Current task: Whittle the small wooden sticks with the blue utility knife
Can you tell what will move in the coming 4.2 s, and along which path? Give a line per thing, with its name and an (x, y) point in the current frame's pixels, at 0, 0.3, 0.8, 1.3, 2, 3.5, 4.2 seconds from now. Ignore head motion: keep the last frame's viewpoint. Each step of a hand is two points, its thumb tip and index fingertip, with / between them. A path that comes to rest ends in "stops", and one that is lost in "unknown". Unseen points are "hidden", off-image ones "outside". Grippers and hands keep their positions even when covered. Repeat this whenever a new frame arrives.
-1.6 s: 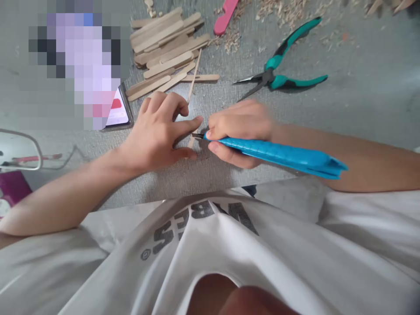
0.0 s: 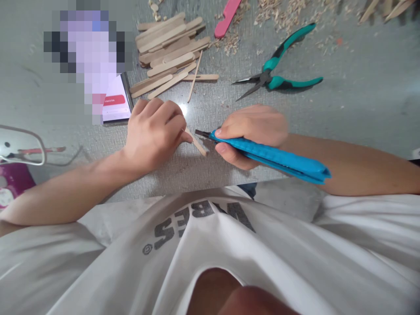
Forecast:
blue utility knife: (264, 155) (267, 151) (272, 150) (271, 151) (273, 147) (269, 151) (263, 158)

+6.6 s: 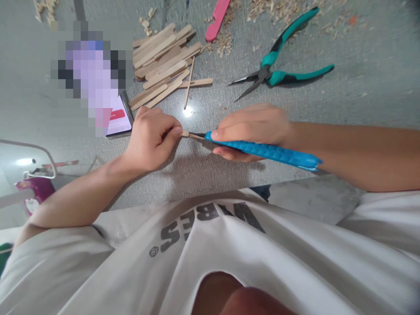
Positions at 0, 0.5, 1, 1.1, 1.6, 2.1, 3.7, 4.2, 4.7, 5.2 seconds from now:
blue utility knife: (259, 150) (257, 152) (298, 135) (295, 136) (295, 141) (298, 140) (274, 162) (268, 165) (290, 107) (266, 97)
small wooden stick: (192, 136) (193, 138) (199, 134) (203, 138) (199, 138) (195, 129) (196, 130) (195, 134) (198, 141) (203, 133)
left hand: (179, 128)/(176, 139) (180, 129)/(176, 138) (184, 136)/(179, 143) (180, 141)/(177, 157) (185, 144)/(180, 146) (184, 136)/(177, 145) (182, 139)/(171, 144) (177, 135)/(171, 142) (188, 131)/(171, 135) (187, 127)/(170, 134)
right hand: (215, 152)/(211, 145) (215, 152)/(212, 148) (236, 133)/(228, 110) (250, 138)/(239, 119) (240, 139)/(230, 126) (246, 140)/(235, 128) (228, 159)/(227, 149) (232, 161)/(224, 159) (236, 126)/(227, 118) (246, 80)/(224, 107)

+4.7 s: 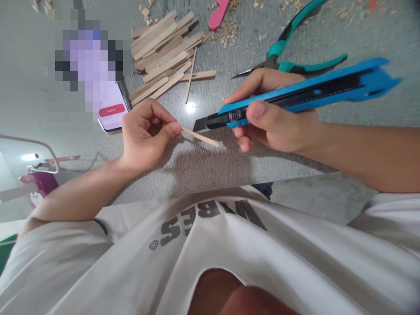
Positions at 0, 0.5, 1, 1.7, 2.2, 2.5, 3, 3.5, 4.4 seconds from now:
blue utility knife: (295, 98) (270, 89) (270, 117) (271, 149) (266, 161) (272, 158) (258, 163) (261, 155) (266, 139)
small wooden stick: (198, 136) (202, 127) (201, 142) (200, 145) (200, 142) (199, 141) (198, 142) (199, 131) (198, 135)
left hand: (187, 125)/(170, 130) (185, 121)/(169, 129) (186, 135)/(180, 138) (186, 136)/(185, 137) (187, 135)/(183, 136) (189, 132)/(181, 137) (187, 131)/(182, 135) (177, 130)/(179, 134) (180, 127)/(183, 134)
right hand: (236, 120)/(228, 111) (249, 69)/(225, 100) unknown

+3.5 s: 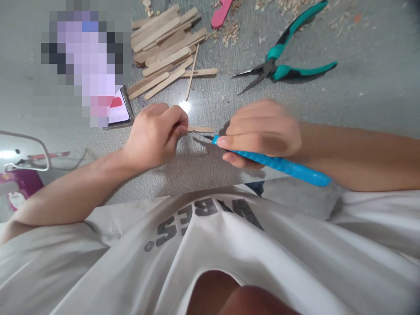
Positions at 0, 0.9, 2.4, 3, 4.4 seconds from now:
blue utility knife: (262, 153) (268, 138) (260, 149) (264, 151) (275, 164)
small wooden stick: (199, 129) (198, 133) (195, 134) (200, 139) (197, 138)

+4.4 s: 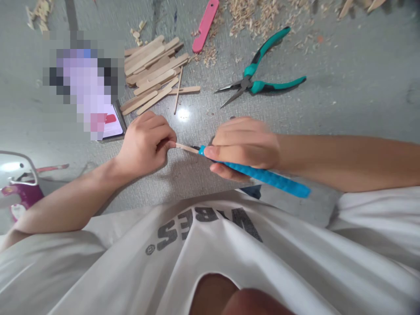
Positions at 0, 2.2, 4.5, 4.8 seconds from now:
blue utility knife: (251, 171) (236, 171) (246, 160) (239, 157)
right hand: (207, 167)/(201, 159) (206, 165)/(194, 158) (206, 159)/(198, 152) (199, 160)/(195, 155)

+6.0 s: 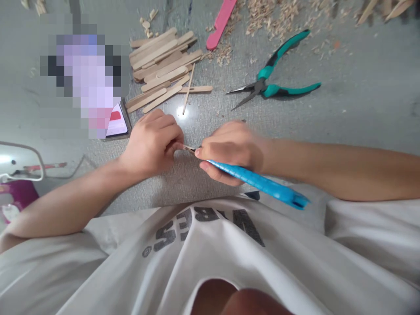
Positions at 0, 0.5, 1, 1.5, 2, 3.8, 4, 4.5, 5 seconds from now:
blue utility knife: (249, 178) (261, 178) (254, 169) (256, 166) (254, 162) (266, 176) (254, 169) (252, 170) (251, 177)
small wooden stick: (189, 150) (190, 150) (185, 137) (189, 153) (187, 152) (190, 146) stops
left hand: (177, 140)/(174, 149) (174, 140)/(175, 148) (184, 148)/(173, 154) (191, 156)/(187, 141) (189, 159)/(191, 141) (190, 157)/(195, 143) (194, 164)/(195, 143) (192, 160)/(195, 143) (191, 156)/(193, 142)
right hand: (202, 161)/(206, 163) (217, 173)/(209, 166) (212, 158)/(208, 158) (213, 161)/(205, 155) (211, 163)/(204, 158) (220, 173)/(213, 162) (215, 167)/(208, 162) (212, 166)/(208, 162) (202, 163)/(205, 165)

